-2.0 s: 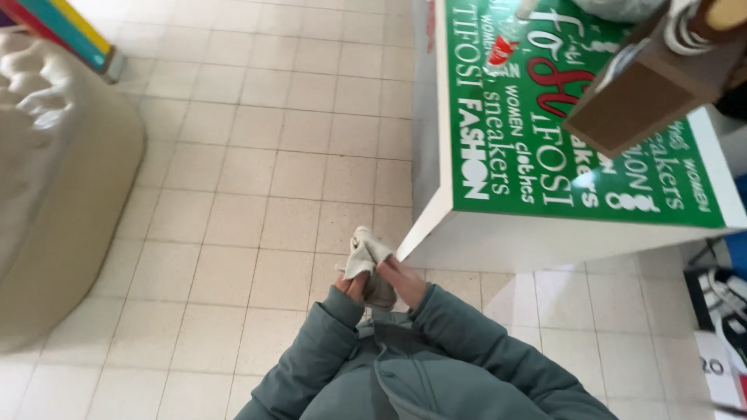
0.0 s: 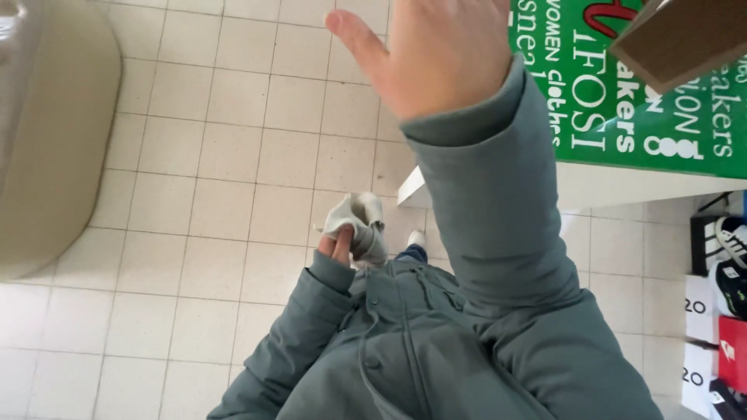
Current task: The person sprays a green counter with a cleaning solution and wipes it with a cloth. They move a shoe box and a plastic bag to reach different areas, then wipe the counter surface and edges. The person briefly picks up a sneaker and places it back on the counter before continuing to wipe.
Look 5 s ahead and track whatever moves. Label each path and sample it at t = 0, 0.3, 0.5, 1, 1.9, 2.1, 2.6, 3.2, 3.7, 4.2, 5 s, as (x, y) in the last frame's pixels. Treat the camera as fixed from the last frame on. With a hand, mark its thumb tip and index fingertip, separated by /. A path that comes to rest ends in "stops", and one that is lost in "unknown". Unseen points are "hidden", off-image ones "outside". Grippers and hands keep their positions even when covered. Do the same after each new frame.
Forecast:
off-white cleaning cloth: (358, 228) (360, 224) (362, 222) (351, 209) (366, 218) (371, 211) (383, 215) (391, 218) (383, 211) (366, 220) (410, 205)
left hand: (347, 222)/(359, 216) (350, 221)/(360, 215) (353, 220)/(363, 214) (342, 213)/(347, 204) (363, 212)/(364, 205) (385, 222)/(371, 204) (383, 215)/(382, 206) (385, 210)/(388, 205) (375, 212)/(378, 207) (351, 187)/(352, 183) (395, 203)/(396, 196)

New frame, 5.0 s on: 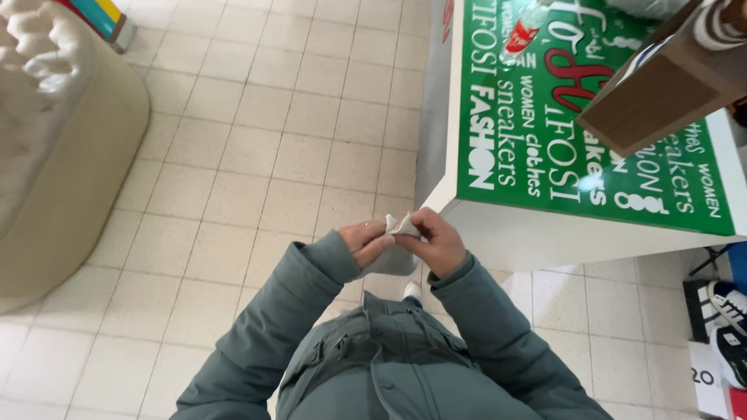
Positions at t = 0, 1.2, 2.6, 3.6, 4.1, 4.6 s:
off-white cleaning cloth: (397, 243) (395, 243) (487, 192) (488, 144) (583, 194) (477, 183)
left hand: (383, 240)/(385, 235) (363, 246)/(354, 238) (457, 199)/(467, 193) (467, 166)/(467, 135) (447, 155)/(453, 137) (576, 96)/(586, 49)
right hand: (397, 238)/(402, 227) (413, 247)/(421, 236) (553, 238)/(549, 232) (490, 150)/(495, 120) (554, 171)/(574, 146) (524, 184)/(526, 156)

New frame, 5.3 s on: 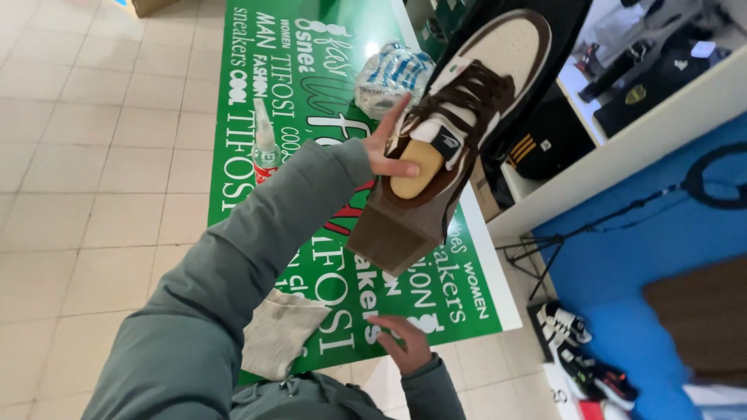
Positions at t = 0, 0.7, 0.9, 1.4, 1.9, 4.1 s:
brown and white sneaker: (465, 103) (432, 118) (366, 155) (165, 268) (120, 259) (248, 163)
clear spray bottle with red label: (264, 147) (264, 147) (264, 147) (264, 147) (276, 154) (294, 89)
left hand: (414, 169)/(407, 91) (401, 195)/(381, 109) (319, 259)/(325, 177) (130, 356)/(167, 295) (71, 344)/(114, 287) (159, 305)/(174, 290)
right hand: (386, 332)/(379, 316) (500, 310)/(476, 271) (461, 303)/(445, 296) (365, 250)/(319, 197) (256, 175)/(291, 151) unknown

